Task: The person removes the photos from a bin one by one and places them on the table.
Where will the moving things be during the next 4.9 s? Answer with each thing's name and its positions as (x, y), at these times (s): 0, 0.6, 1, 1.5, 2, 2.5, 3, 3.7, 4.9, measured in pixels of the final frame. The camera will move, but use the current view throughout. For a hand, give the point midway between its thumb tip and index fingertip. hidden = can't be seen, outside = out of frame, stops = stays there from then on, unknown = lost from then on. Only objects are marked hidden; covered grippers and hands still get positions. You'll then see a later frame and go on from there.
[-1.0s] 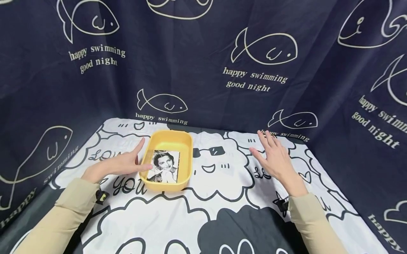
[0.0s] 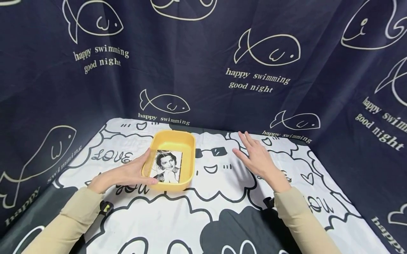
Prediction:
right hand: (240, 141) (214, 140) (194, 138) (177, 143) (173, 147) (175, 149) (176, 152) (176, 155) (174, 149)

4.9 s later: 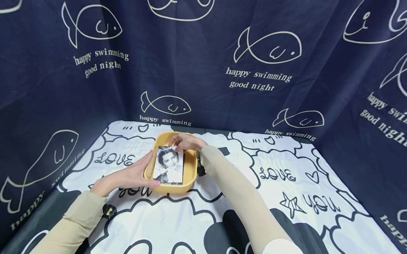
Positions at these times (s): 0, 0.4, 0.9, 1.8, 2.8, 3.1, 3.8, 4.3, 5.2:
black-and-white close-up portrait photo of a woman: (169, 165) (171, 160) (184, 144) (220, 160) (219, 164) (215, 167) stops
right hand: (176, 150) (178, 145) (192, 130) (226, 146) (224, 152) (219, 146) (189, 138) (177, 147) (178, 153)

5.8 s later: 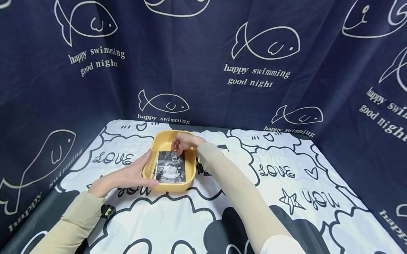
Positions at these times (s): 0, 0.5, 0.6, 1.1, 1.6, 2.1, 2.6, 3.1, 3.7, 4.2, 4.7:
dark photo of a figure in a white dress: (170, 167) (170, 167) (170, 166) (168, 165) (171, 162) (173, 153) (185, 143) (209, 147) (239, 159) (244, 163) (244, 163)
right hand: (179, 154) (178, 156) (178, 155) (176, 153) (176, 148) (179, 139) (193, 129) (217, 134) (245, 144) (251, 151) (249, 152)

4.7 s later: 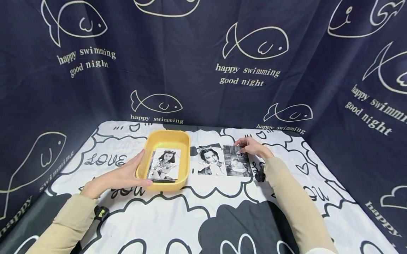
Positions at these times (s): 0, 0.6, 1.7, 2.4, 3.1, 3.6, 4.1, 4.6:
right hand: (242, 150) (241, 150) (187, 134) (172, 142) (173, 147) (175, 150) (176, 152) (175, 155)

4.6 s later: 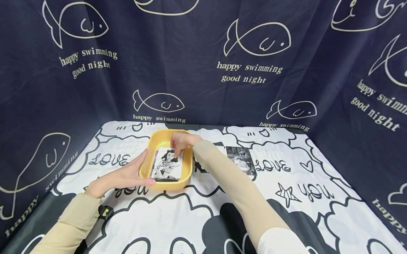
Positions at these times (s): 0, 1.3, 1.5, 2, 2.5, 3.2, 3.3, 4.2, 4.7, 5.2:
light photo of a long-haired woman: (167, 163) (169, 159) (170, 157) (173, 145) (201, 143) (249, 151) (254, 153) (267, 161) stops
right hand: (177, 154) (174, 144) (175, 142) (181, 130) (208, 129) (254, 136) (260, 138) (271, 148) stops

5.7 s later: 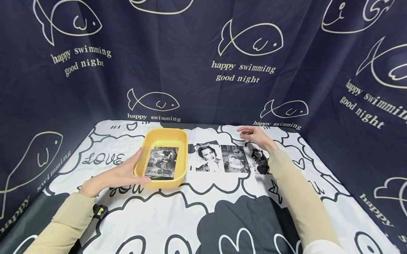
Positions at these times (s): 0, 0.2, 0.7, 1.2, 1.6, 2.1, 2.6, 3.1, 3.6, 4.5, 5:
right hand: (243, 134) (233, 130) (204, 128) (178, 132) (170, 140) (170, 145) (171, 146) (170, 149) (171, 151) (169, 152) (166, 150)

